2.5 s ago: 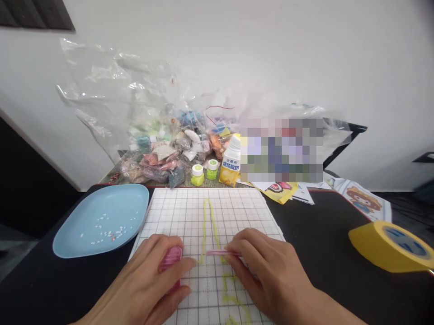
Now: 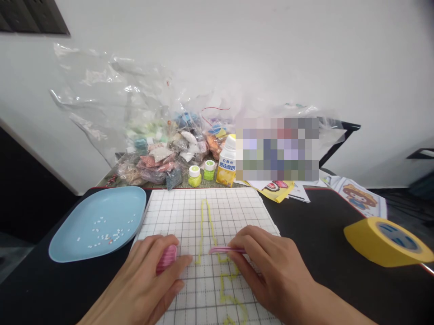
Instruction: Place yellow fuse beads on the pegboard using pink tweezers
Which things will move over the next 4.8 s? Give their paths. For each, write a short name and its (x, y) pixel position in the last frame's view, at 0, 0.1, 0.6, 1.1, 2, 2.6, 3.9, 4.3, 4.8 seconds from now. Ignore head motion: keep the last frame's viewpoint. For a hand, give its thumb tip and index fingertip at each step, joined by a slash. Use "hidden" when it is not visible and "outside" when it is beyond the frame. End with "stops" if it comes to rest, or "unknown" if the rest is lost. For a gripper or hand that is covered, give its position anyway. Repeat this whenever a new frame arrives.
pink tweezers: (232, 251) (232, 251) (231, 250) (232, 250) (232, 249) (232, 248) (223, 248) stops
right hand: (233, 250)/(233, 256) (233, 249)/(232, 256) (233, 251)/(233, 257) (233, 250)/(233, 256) (233, 248)/(233, 254) (232, 247)/(232, 253) (224, 248)/(225, 256) (221, 250)/(223, 258) (220, 249)/(222, 257)

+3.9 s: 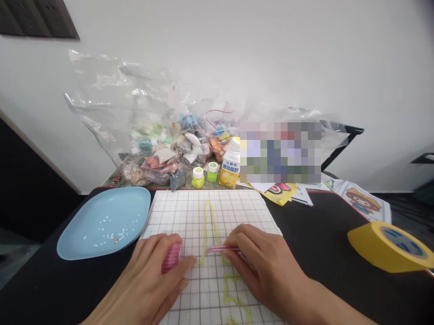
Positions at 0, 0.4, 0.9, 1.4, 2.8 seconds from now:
left hand: (179, 276)/(196, 263) (175, 271)/(199, 259) (175, 271)/(198, 260) (172, 270)/(198, 261) (171, 270)/(206, 254)

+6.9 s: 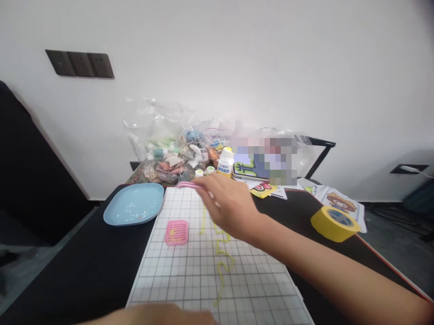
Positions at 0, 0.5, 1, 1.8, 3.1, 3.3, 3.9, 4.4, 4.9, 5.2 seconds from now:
pink tweezers: (195, 186) (221, 205) (218, 209) (220, 207) (218, 211) (219, 211) (219, 208) (224, 204) stops
right hand: (197, 189)/(192, 187) (221, 206)/(217, 206) (220, 210)/(215, 209) (222, 209)/(217, 206) (221, 211)/(217, 209) (221, 212)/(216, 208) (222, 208)/(218, 207) (225, 205)/(222, 203) stops

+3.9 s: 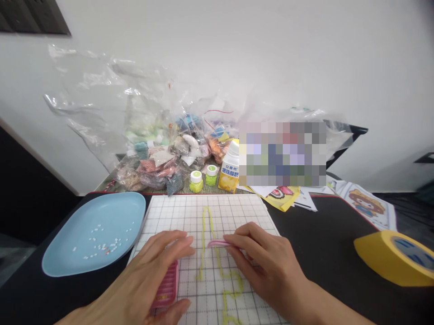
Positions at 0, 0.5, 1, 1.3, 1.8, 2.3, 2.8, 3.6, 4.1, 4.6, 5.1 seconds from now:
pink tweezers: (227, 244) (234, 235) (234, 236) (234, 235) (237, 231) (240, 233) (237, 238) (238, 239) (237, 239) (237, 240) (233, 240)
left hand: (177, 294)/(187, 249) (179, 295)/(188, 250) (181, 292)/(189, 250) (181, 291)/(189, 251) (180, 291)/(189, 250) (171, 290)/(188, 255) (171, 289)/(185, 257) (169, 284)/(184, 252) (175, 280)/(184, 241) (169, 283)/(185, 241) (173, 291)/(187, 246)
right hand: (232, 245)/(224, 241) (237, 237)/(231, 232) (237, 238)/(230, 233) (238, 236)/(231, 232) (241, 234)/(233, 228) (243, 236)/(235, 230) (241, 242)/(231, 238) (241, 243)/(230, 237) (241, 243)/(231, 239) (239, 243)/(233, 240) (238, 244)/(228, 238)

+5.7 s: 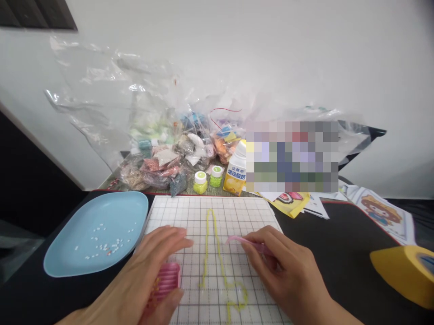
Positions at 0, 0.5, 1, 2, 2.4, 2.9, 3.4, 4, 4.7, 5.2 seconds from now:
pink tweezers: (248, 242) (246, 220) (244, 231) (239, 250) (243, 249) (242, 247) (242, 246) (242, 246) (238, 245) (237, 245)
left hand: (175, 291)/(187, 246) (178, 292)/(186, 239) (176, 295)/(187, 246) (172, 290)/(186, 244) (178, 296)/(190, 247) (175, 294)/(189, 245) (177, 294)/(190, 246) (177, 297)/(191, 248) (176, 298)/(186, 244) (177, 303)/(187, 243)
right hand: (246, 244)/(244, 246) (257, 230)/(242, 218) (254, 237)/(243, 232) (247, 256)/(238, 249) (251, 250)/(247, 254) (250, 252)/(246, 251) (250, 252)/(243, 246) (249, 252)/(242, 246) stops

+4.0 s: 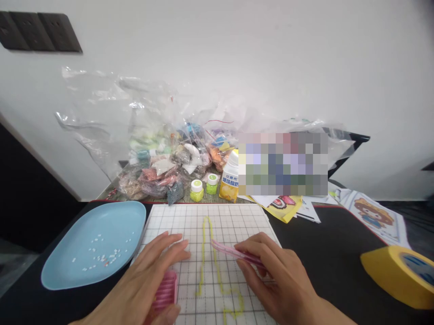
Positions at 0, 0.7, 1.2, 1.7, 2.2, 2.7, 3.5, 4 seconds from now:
pink tweezers: (236, 252) (233, 251) (232, 251) (233, 252) (230, 261) (229, 262) (226, 257) (226, 262)
left hand: (174, 306)/(188, 255) (173, 307)/(183, 252) (175, 312)/(184, 250) (176, 312)/(185, 251) (171, 312)/(186, 254) (173, 324)/(193, 267) (175, 312)/(193, 260) (178, 316)/(194, 255)
right hand: (243, 258)/(236, 252) (243, 256)/(234, 251) (242, 256)/(234, 252) (241, 256)/(234, 253) (238, 262)/(234, 262) (237, 264)/(230, 262) (231, 259)/(227, 259) (233, 263)/(228, 262)

